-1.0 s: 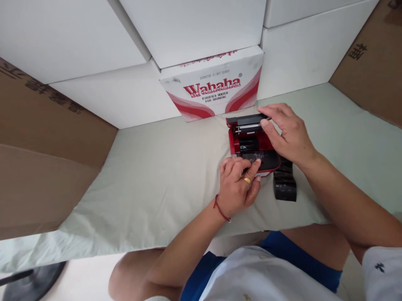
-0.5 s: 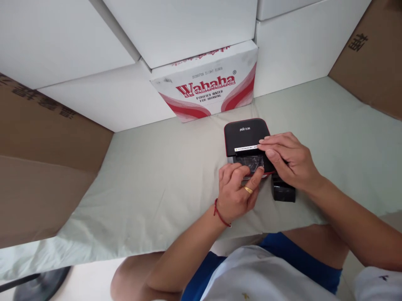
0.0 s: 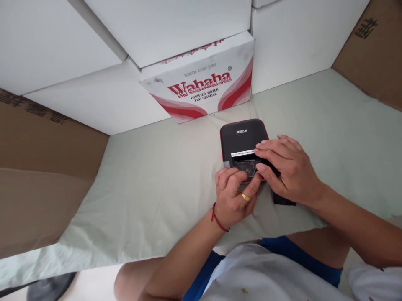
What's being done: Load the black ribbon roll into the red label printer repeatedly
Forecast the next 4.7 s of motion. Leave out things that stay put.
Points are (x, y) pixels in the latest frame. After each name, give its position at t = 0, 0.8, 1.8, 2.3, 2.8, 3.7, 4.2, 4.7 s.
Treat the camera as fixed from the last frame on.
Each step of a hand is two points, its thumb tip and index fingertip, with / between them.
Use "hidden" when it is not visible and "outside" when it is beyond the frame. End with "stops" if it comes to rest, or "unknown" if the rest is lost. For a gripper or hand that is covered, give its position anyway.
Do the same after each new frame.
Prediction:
black ribbon roll: hidden hidden (241, 150) (243, 148) (255, 136) (326, 155) stops
black ribbon roll: (287, 189) (287, 189) (287, 189) (287, 189) (287, 189) (279, 162) (273, 161) (241, 146)
left hand: (252, 186)/(262, 175) (224, 161)/(213, 143) (228, 164)/(222, 143) (227, 164)/(222, 144) (226, 163)/(222, 145) (225, 162)/(222, 146) (226, 162)/(222, 146) (239, 182)/(237, 164)
right hand: (259, 166)/(253, 157) (267, 178)/(253, 174) (233, 143)/(237, 144) (253, 144)/(249, 146) (266, 142)/(260, 137) (274, 157)/(267, 151) (277, 165)/(263, 155) (243, 141)/(240, 140)

